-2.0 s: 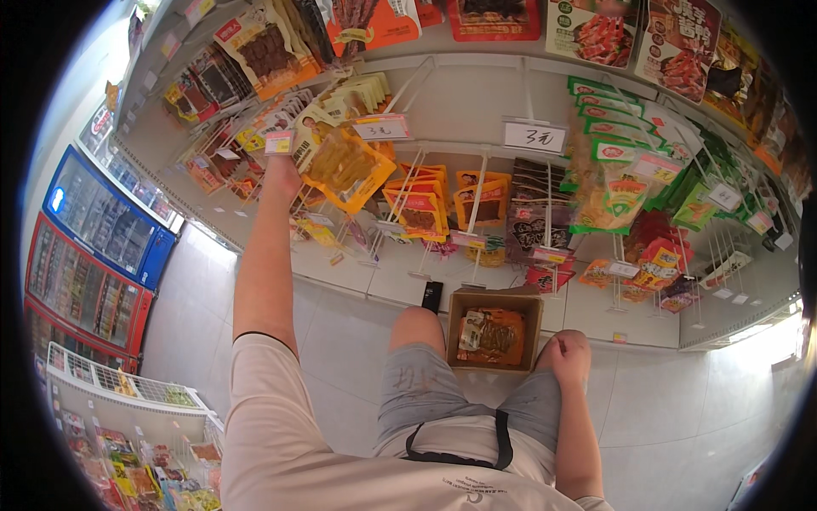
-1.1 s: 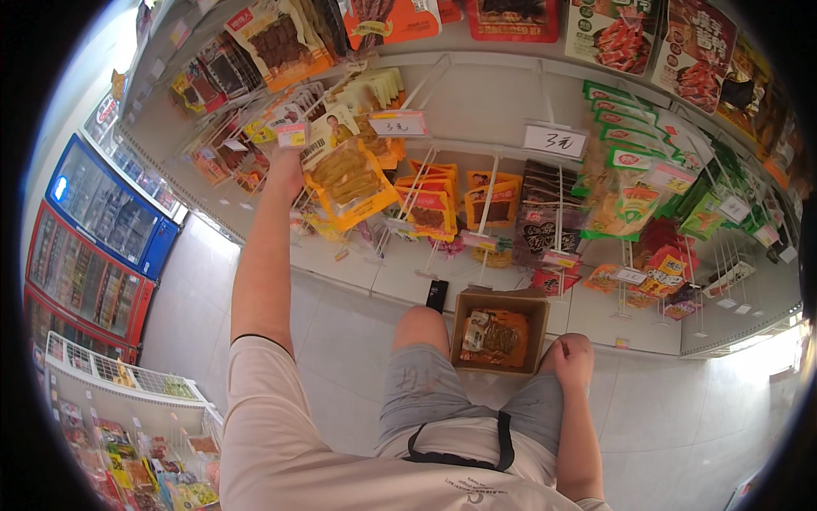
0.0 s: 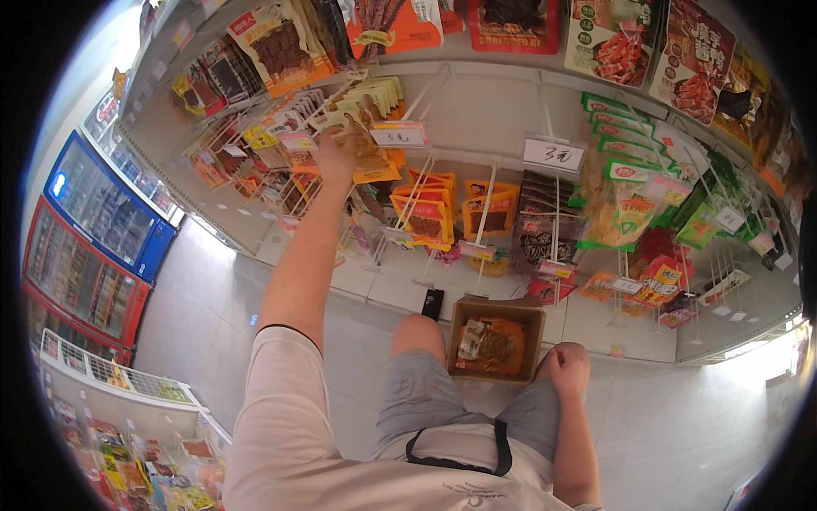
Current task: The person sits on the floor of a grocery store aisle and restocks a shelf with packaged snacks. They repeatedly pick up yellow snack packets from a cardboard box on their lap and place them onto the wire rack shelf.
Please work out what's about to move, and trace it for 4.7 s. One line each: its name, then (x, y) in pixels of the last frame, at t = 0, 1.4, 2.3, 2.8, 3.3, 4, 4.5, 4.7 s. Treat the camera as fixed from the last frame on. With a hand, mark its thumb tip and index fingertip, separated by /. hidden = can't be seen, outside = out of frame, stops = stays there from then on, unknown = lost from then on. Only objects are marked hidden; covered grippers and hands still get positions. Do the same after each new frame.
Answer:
left hand: (353, 132)/(334, 130) (427, 327)/(432, 324) stops
right hand: (553, 353)/(555, 353) (496, 349)/(505, 336) (503, 347)/(507, 336) (506, 353)/(506, 336) (503, 351)/(506, 351) (502, 357)/(505, 350) (504, 351)/(509, 340) (507, 354)/(509, 346)

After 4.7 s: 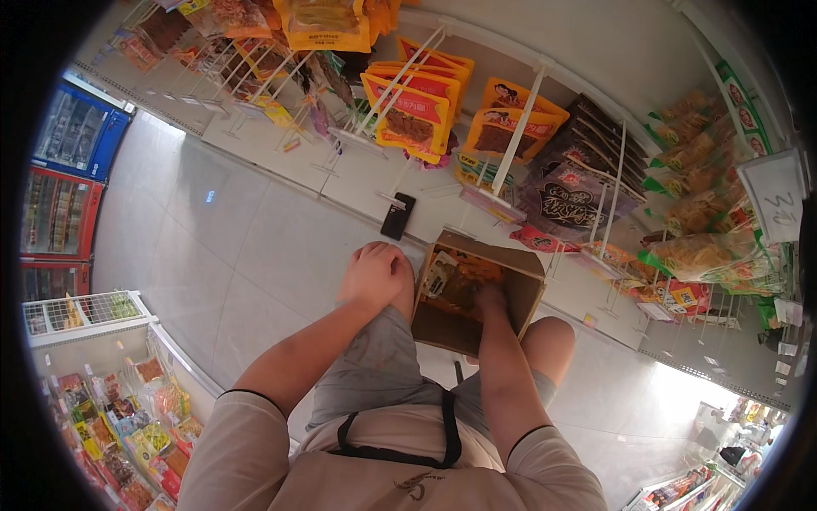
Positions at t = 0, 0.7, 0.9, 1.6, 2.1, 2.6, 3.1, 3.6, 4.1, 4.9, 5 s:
yellow and cream snack packets: (453, 282) (452, 290) (462, 291) (479, 343) (274, 123) (274, 52) (268, 40) (257, 36) (280, 14) outside outside
left hand: (396, 264)/(400, 260) (399, 259)/(397, 256) (402, 257)/(399, 254) (468, 339)/(468, 304) (246, 55)/(264, 58) outside/(241, 13) (219, 2)/(229, 4) outside outside outside outside
right hand: (477, 292)/(480, 281) (471, 303)/(474, 302) (489, 323)/(491, 314) (475, 374)/(470, 367) (499, 369)/(508, 350) (489, 362)/(496, 352) stops

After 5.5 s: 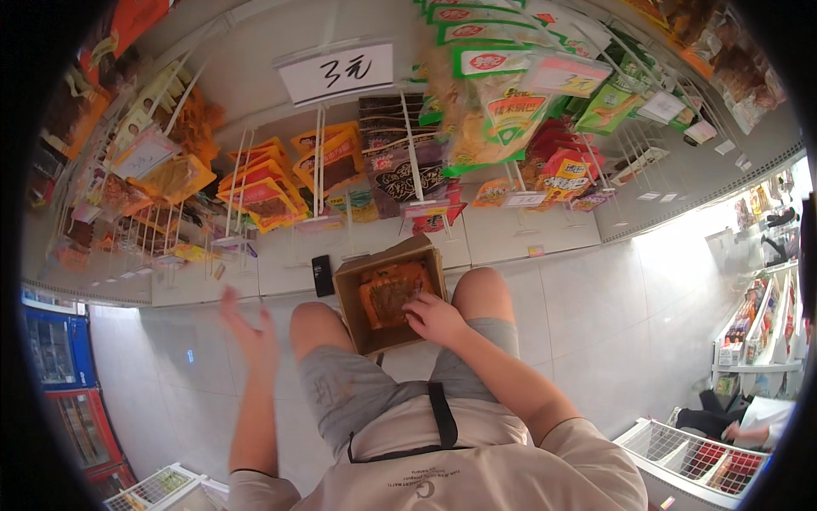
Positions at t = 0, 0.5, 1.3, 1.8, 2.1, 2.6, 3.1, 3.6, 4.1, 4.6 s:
orange snack packets with clear window: (394, 295) (394, 295) (397, 292) (397, 306) (372, 330) (408, 393) (403, 398) (352, 289) (348, 172) (352, 173)
left hand: (258, 307)/(231, 290) (318, 318)/(310, 311) (325, 306)/(318, 304) (328, 303)/(322, 303) (344, 315)/(336, 304) (392, 339)/(388, 313) (382, 337)/(386, 322) (318, 237)/(321, 218) (299, 130)/(310, 122) (303, 132)/(310, 122)
right hand: (410, 318)/(407, 307) (399, 298)/(409, 286) (418, 282)/(418, 286) (419, 286)/(414, 286) (440, 308)/(428, 304) (473, 328)/(461, 332) (485, 318)/(469, 306) (479, 314)/(479, 298) (477, 309)/(477, 302) (476, 308)/(476, 302)

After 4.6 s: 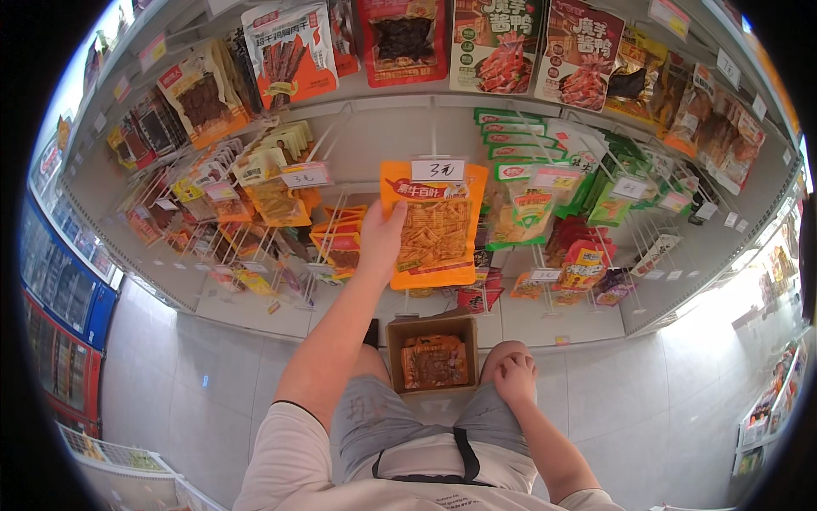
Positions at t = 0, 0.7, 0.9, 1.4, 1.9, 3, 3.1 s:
orange snack packets with clear window: (433, 225) (430, 226) (429, 226) (427, 226) (422, 232) (432, 166) (431, 164)
left hand: (400, 200)/(403, 196) (397, 202)/(402, 200) (397, 196)/(404, 197) (396, 191)/(405, 196) (399, 195)/(406, 193) (407, 146)/(406, 156) (406, 144)/(405, 155)
right hand: (499, 370)/(501, 366) (498, 370)/(500, 366) (498, 369)/(499, 364) (461, 248)/(461, 224) (472, 187)/(461, 159) (475, 338)/(471, 329) (476, 347)/(472, 340)

